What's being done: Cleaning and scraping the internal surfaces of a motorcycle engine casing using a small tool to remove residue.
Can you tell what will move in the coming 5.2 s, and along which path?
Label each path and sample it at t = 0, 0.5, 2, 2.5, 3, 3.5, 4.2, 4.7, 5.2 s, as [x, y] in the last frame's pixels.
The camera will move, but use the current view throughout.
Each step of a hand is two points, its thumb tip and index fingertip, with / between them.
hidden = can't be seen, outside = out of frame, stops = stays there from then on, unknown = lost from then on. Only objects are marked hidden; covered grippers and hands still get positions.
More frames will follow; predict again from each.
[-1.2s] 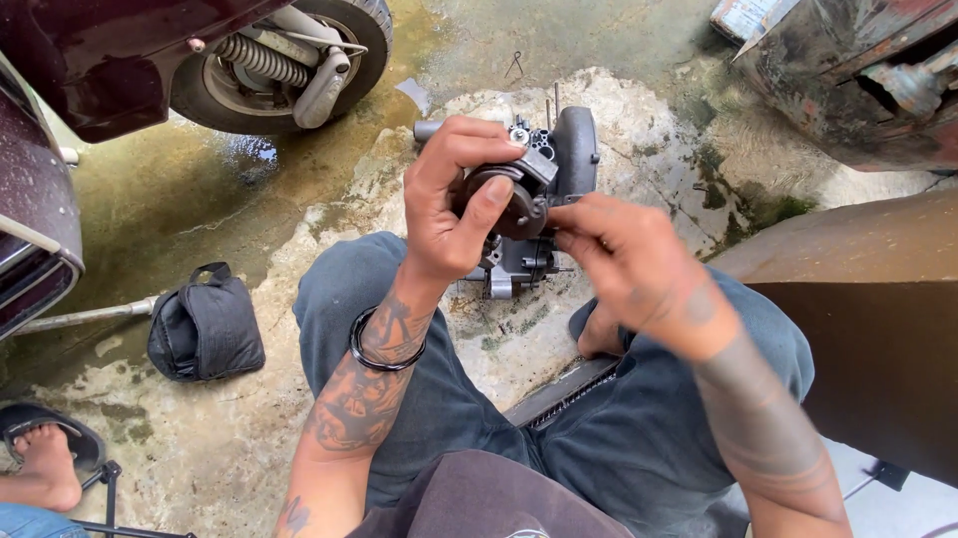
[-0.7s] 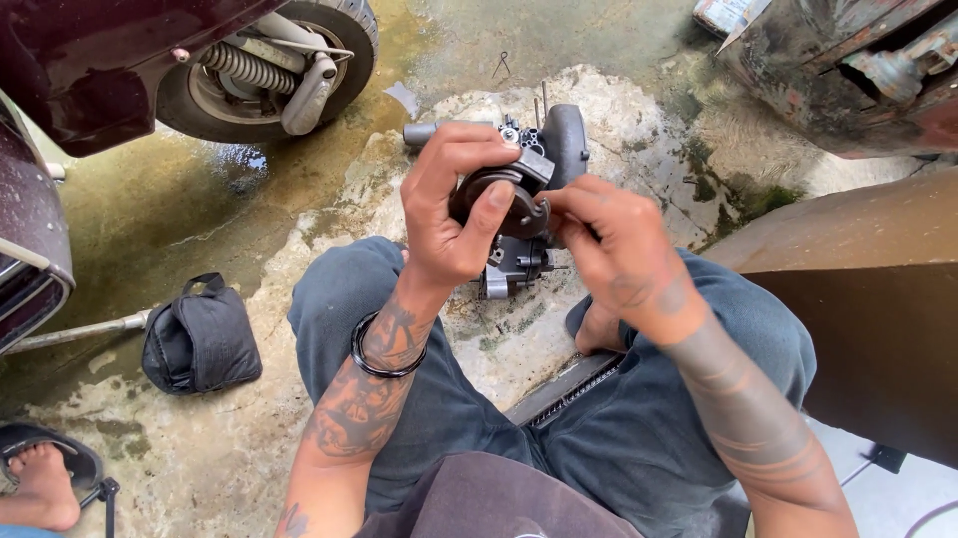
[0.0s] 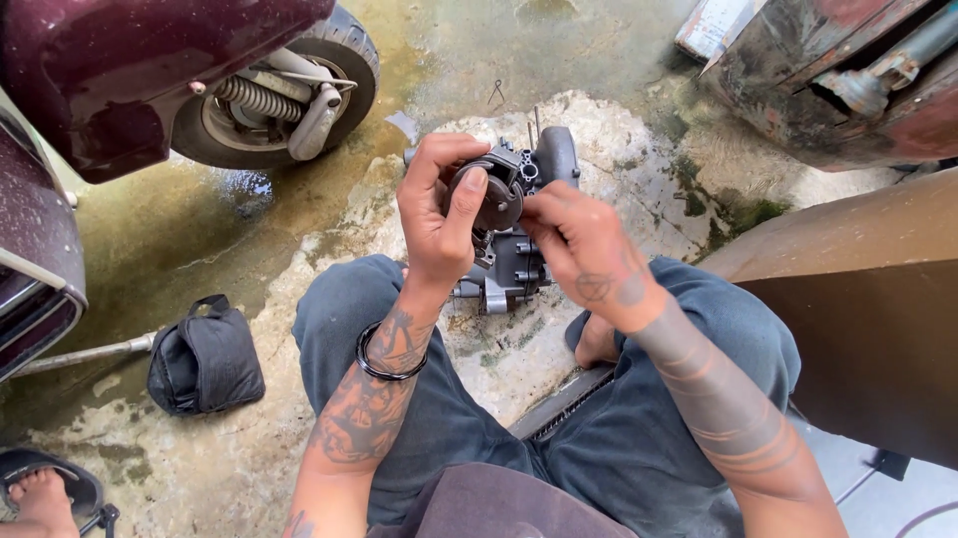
small metal engine housing with round pulley: [491, 199] [491, 197] [497, 207] [506, 219] [513, 226] [522, 237] [523, 242] [527, 256] [526, 250]
thin dark brush-like cleaning tool: [536, 214] [591, 230] [654, 166] [605, 209] [659, 167] [662, 160] [644, 168] [645, 182] [625, 184]
left hand: [473, 167]/[484, 148] [470, 163]/[486, 149] [473, 167]/[500, 170] [489, 179]/[506, 172] [498, 182]/[517, 171] [514, 194]/[532, 185] [519, 197]/[531, 195] [532, 212]/[549, 209] [522, 205]/[540, 200]
right hand: [530, 218]/[508, 214] [550, 224]/[537, 220] [601, 189]/[604, 176] [552, 237]/[557, 228] [601, 189]/[605, 182] [613, 179]/[612, 176] [595, 193]/[598, 189] [595, 206]/[599, 206] [579, 212]/[584, 207]

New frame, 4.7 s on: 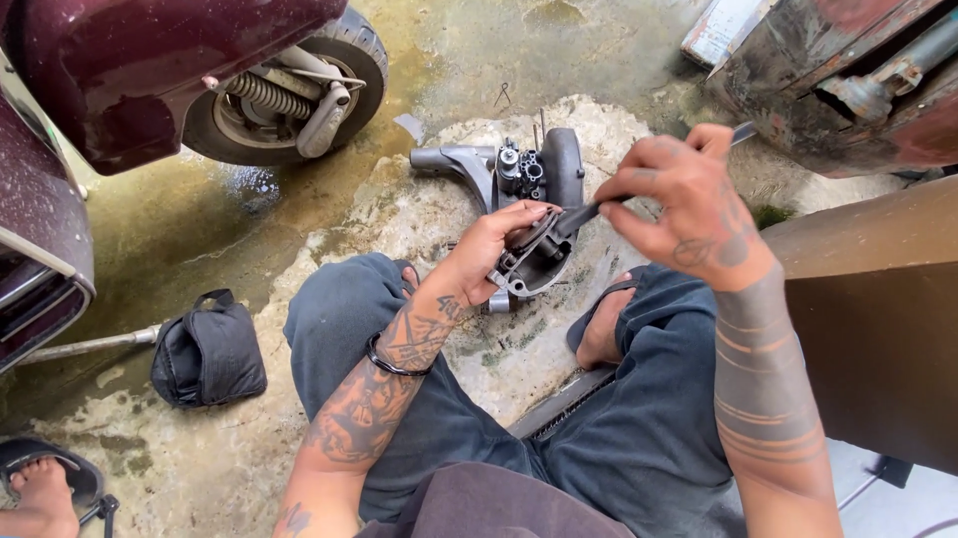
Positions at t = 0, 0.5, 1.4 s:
small metal engine housing with round pulley: [533, 254] [533, 249] [526, 226]
thin dark brush-like cleaning tool: [653, 181] [633, 183] [595, 217]
left hand: [540, 211]/[556, 208] [529, 204]/[547, 199] [519, 184]/[526, 188]
right hand: [603, 204]/[607, 204] [586, 210]/[592, 205] [541, 236]/[544, 230]

